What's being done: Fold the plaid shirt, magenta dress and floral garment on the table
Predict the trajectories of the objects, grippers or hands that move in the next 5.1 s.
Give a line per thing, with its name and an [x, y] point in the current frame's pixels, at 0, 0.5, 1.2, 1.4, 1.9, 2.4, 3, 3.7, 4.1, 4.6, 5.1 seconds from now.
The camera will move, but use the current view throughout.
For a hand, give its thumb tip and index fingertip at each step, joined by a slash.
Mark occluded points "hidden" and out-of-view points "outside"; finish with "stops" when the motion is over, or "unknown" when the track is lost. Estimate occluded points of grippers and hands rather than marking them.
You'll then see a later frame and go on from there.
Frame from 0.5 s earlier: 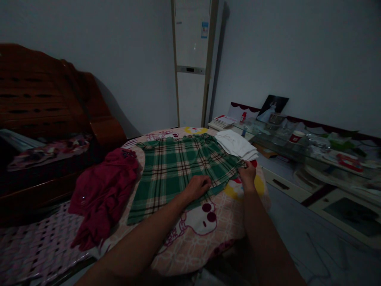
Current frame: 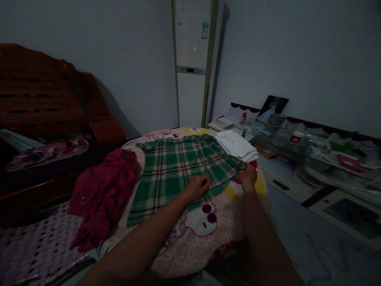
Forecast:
left hand: [208, 184]/[210, 187] [208, 184]/[210, 187] [212, 189]/[213, 187] [212, 190]/[214, 187] [211, 187]/[212, 189] [209, 180]/[208, 182] [213, 184]/[211, 188] [205, 183]/[208, 180] [201, 181]/[203, 174] [203, 182]/[203, 172] [199, 181]/[198, 170]
right hand: [240, 169]/[241, 164] [236, 170]/[239, 163] [246, 170]/[248, 164] [249, 171]/[249, 167] [242, 168]/[239, 164] [222, 181]/[220, 175] [235, 173]/[230, 174] [243, 172]/[242, 174] [231, 173]/[227, 170] [218, 168]/[216, 163] [207, 165]/[207, 159]

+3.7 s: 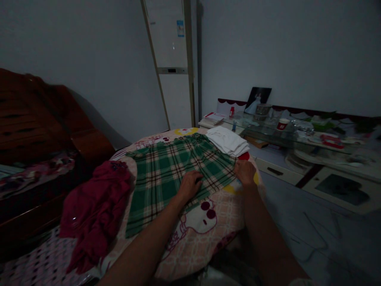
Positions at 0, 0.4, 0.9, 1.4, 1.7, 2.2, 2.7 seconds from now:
left hand: [200, 182]/[204, 178] [197, 181]/[198, 173] [198, 181]/[198, 172] [195, 181]/[192, 170] [186, 178]/[183, 169] [140, 180]/[136, 178] [145, 192]/[144, 179]
right hand: [236, 165]/[235, 167] [225, 168]/[221, 166] [212, 165]/[210, 160] [201, 164]/[201, 158] [199, 165]/[198, 162] [164, 197]/[160, 200] [158, 207]/[154, 209]

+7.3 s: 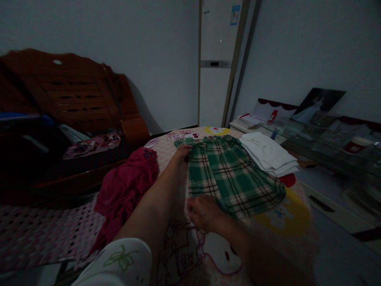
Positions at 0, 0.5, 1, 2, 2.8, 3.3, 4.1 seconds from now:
green plaid shirt: [225, 172] [220, 172] [204, 175] stops
right hand: [191, 215]/[188, 214] [182, 218]/[175, 218] [159, 225]/[157, 227] [259, 183]/[262, 188] [260, 186]/[256, 179] [275, 190]/[268, 186] [260, 177]/[255, 176]

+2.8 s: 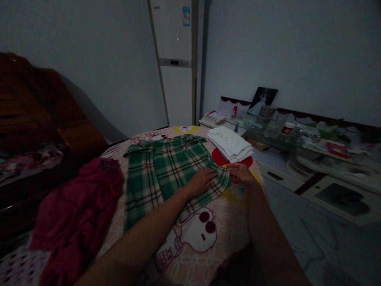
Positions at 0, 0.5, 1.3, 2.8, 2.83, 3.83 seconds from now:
green plaid shirt: [173, 171] [173, 170] [174, 172] [178, 175] stops
left hand: [213, 182]/[217, 175] [215, 184]/[219, 176] [220, 191]/[225, 181] stops
right hand: [227, 172]/[224, 167] [238, 172]/[234, 170] [227, 165]/[223, 165] unknown

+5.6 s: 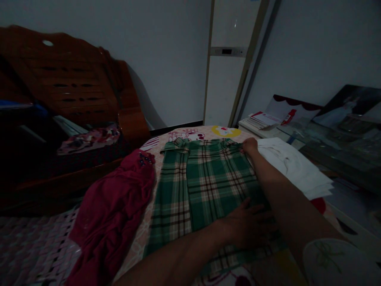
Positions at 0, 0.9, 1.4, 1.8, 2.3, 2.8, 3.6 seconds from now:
green plaid shirt: [211, 191] [207, 186] [206, 185] [207, 186] [207, 185] [208, 185] [212, 189]
left hand: [270, 244]/[279, 230] [272, 244]/[281, 232] [271, 243]/[280, 228] [269, 239]/[277, 221] [264, 229]/[267, 210] [267, 230]/[270, 211] outside
right hand: [242, 145]/[241, 144] [253, 165]/[253, 163] [277, 198]/[278, 202] [287, 206]/[286, 210] [271, 195]/[269, 194] [274, 195]/[271, 194] [277, 197]/[278, 199]

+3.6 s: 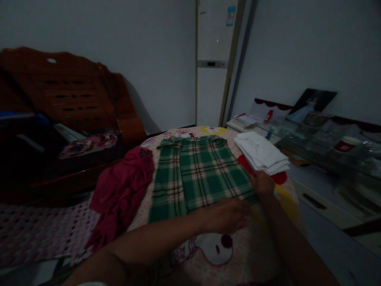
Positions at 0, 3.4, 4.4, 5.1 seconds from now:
green plaid shirt: [200, 172] [192, 177] stops
left hand: [249, 230]/[255, 224] [187, 145]/[190, 139] [182, 149]/[183, 150] [177, 147]/[177, 149]
right hand: [252, 175]/[254, 177] [201, 188]/[196, 187] [183, 206]/[188, 206] [186, 206]/[186, 207]

